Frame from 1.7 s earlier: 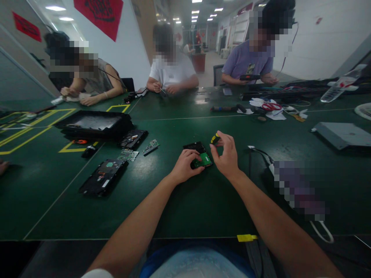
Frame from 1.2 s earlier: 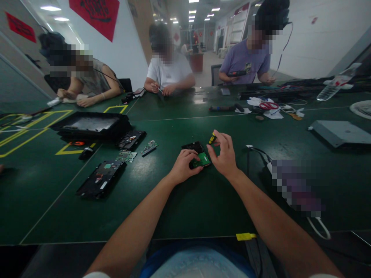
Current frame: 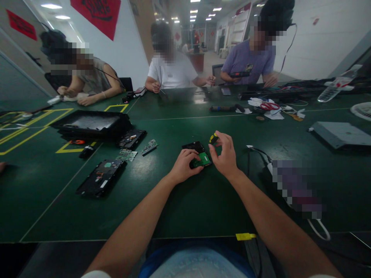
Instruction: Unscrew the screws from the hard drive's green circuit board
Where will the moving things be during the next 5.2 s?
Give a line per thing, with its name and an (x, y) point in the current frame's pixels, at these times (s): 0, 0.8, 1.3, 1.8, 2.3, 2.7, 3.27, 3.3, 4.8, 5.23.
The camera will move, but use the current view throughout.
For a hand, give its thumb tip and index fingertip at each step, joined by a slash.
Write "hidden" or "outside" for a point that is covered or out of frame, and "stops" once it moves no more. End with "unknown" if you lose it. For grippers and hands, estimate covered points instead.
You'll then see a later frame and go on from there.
yellow and black screwdriver: (213, 139) (214, 139) (213, 139) (214, 141) (214, 139) (214, 139) (211, 139) (211, 138) (201, 129) (198, 128)
left hand: (201, 168)/(200, 161) (201, 168)/(200, 161) (201, 168)/(200, 161) (201, 168)/(200, 161) (201, 168)/(200, 161) (201, 168)/(200, 160) (202, 168)/(200, 160) (202, 168)/(200, 160) (198, 160)/(195, 155) (195, 158)/(192, 153)
right hand: (212, 146)/(216, 131) (211, 146)/(217, 131) (213, 146)/(218, 130) (211, 146)/(217, 131) (214, 144)/(218, 128) (213, 146)/(216, 129) (218, 138)/(215, 126) (218, 137)/(215, 126) (200, 123)/(202, 124) (196, 118)/(197, 123)

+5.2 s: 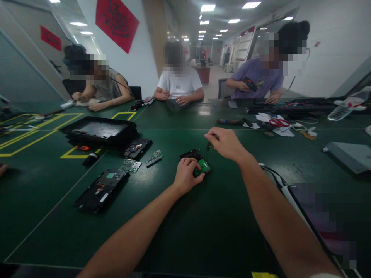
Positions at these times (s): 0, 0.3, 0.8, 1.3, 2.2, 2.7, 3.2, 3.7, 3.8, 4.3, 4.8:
left hand: (202, 174)/(200, 169) (202, 173)/(199, 169) (202, 173)/(199, 170) (203, 173)/(200, 167) (203, 173)/(200, 163) stops

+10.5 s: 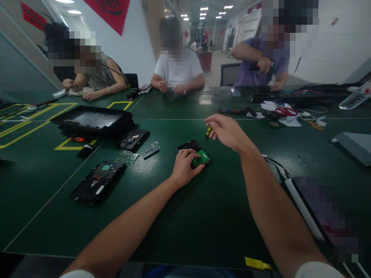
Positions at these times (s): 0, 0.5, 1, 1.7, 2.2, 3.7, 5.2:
right hand: (210, 122)/(204, 122) (206, 127)/(207, 127) (210, 125)/(205, 125) (210, 124)/(205, 125) (207, 124)/(206, 127) (209, 127)/(210, 127) (207, 126)/(208, 124)

